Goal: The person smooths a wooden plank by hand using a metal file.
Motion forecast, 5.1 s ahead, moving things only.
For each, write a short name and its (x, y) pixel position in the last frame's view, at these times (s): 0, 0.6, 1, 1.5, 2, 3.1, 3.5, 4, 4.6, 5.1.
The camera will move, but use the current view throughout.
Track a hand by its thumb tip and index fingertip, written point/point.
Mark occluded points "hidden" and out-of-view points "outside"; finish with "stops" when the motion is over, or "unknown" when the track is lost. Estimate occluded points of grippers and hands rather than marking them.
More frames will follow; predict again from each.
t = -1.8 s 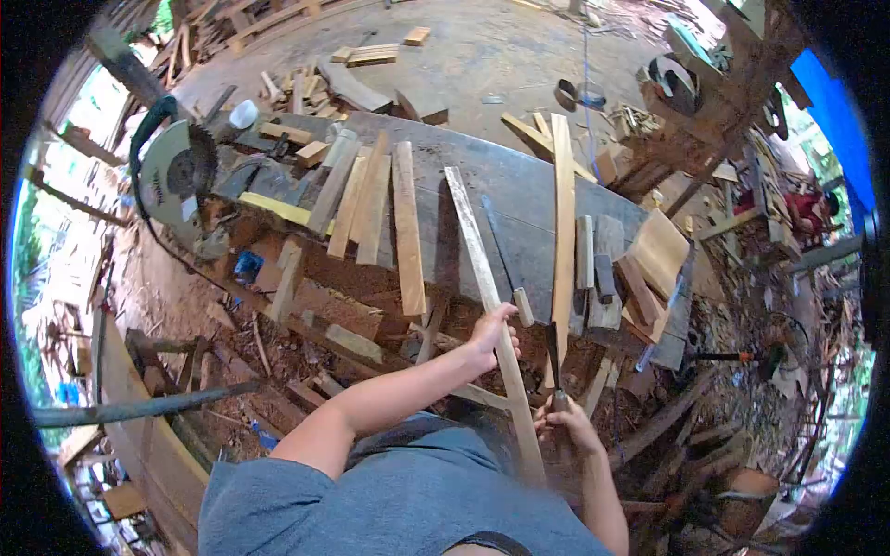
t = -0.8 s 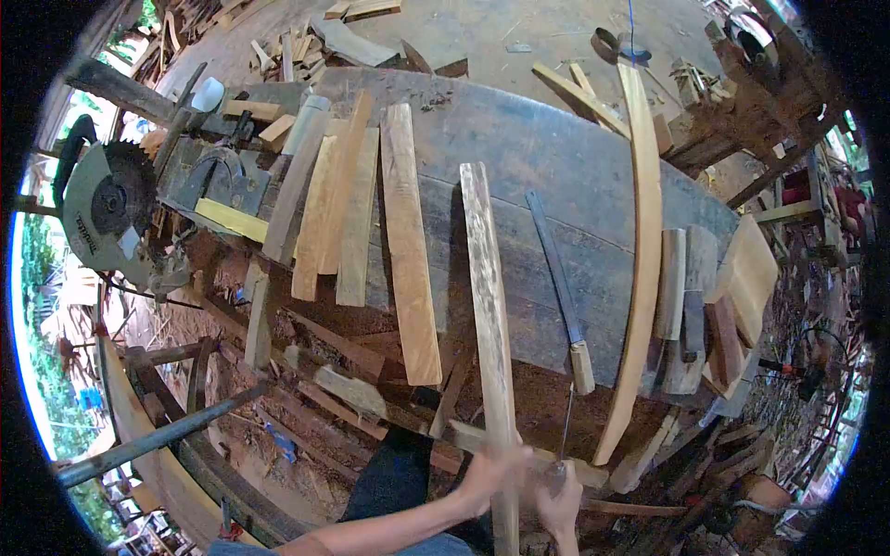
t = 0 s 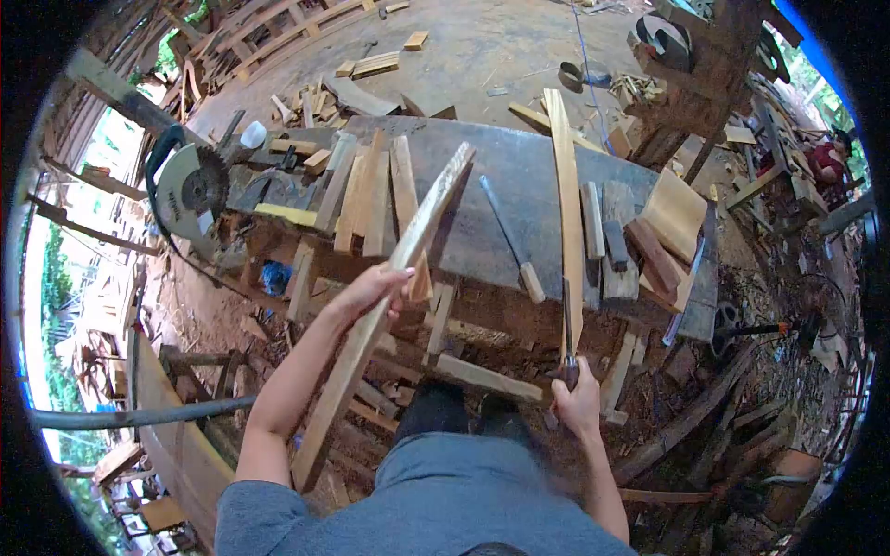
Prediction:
long weathered wooden plank: (385, 295) (404, 345) (479, 277) (515, 247) (477, 215) (478, 256) (501, 229) (495, 226) (477, 209) (474, 206)
wide metal blade with dark handle: (569, 341) (549, 336) (591, 377) (627, 346) (527, 257) (571, 212) (608, 231) (483, 193) (460, 181) (446, 165)
left hand: (412, 269)/(405, 280) (418, 305)/(421, 314) (480, 244)/(476, 248) (532, 252)/(495, 254) (499, 233)/(457, 217) (478, 227)/(462, 225) (493, 203)/(460, 204) (495, 217)/(455, 207) (494, 207)/(454, 199) (489, 201)/(450, 191)
right hand: (558, 381)/(568, 372) (547, 377)/(552, 369) (586, 378)/(589, 373) (611, 366)/(618, 358) (523, 295)/(533, 283) (573, 249)/(590, 231) (603, 255)/(617, 248) (499, 212)/(509, 207) (489, 205)/(472, 183) (469, 186)/(457, 169)

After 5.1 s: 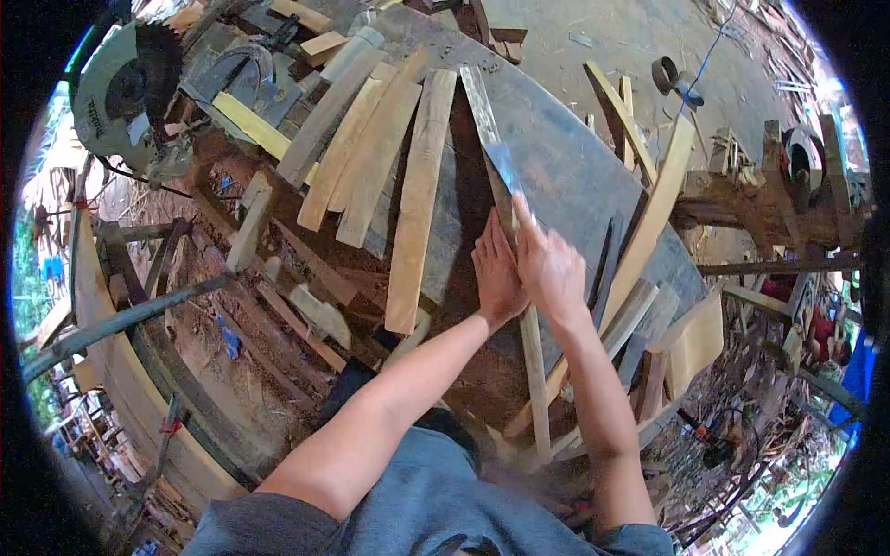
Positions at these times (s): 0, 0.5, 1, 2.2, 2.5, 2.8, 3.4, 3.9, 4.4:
long weathered wooden plank: (515, 250) (514, 247) (518, 259) (496, 274) (504, 279) (502, 277) (501, 255) stops
wide metal blade with dark handle: (509, 178) (501, 171) (529, 201) (611, 354) (557, 323) (520, 236) (506, 188) (504, 161) (500, 113)
left hand: (536, 253)/(493, 209) (535, 255)/(496, 208) (532, 236)/(490, 190) (509, 248)/(482, 201) (516, 266)/(483, 224) (507, 241)/(482, 203) (518, 240)/(479, 191) (519, 247)/(483, 196) (520, 237)/(483, 185)
right hand: (526, 234)/(523, 196) (518, 227)/(516, 189) (532, 253)/(552, 217) (576, 386)/(607, 381) (541, 352)/(567, 332) (519, 298)/(539, 262) (516, 246)/(523, 209) (510, 209)/(513, 176) (505, 163)/(508, 134)

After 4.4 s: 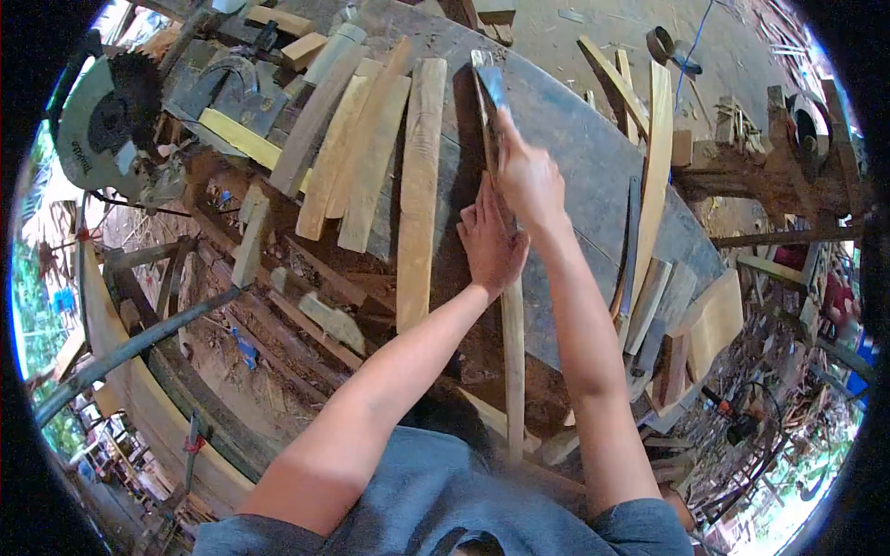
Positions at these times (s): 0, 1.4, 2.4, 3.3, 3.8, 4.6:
wide metal blade with dark handle: (495, 97) (491, 102) (498, 90) (509, 108) (516, 98) (522, 163)
left hand: (528, 226)/(485, 175) (519, 224)/(484, 169) (530, 219)/(486, 165) (532, 210)/(486, 157) (526, 214)/(490, 156) (515, 213)/(484, 161)
right hand: (506, 151)/(505, 119) (507, 160)/(500, 122) (511, 138)/(509, 106) (511, 156)/(511, 122) (520, 146)/(518, 115) (529, 225)/(532, 185)

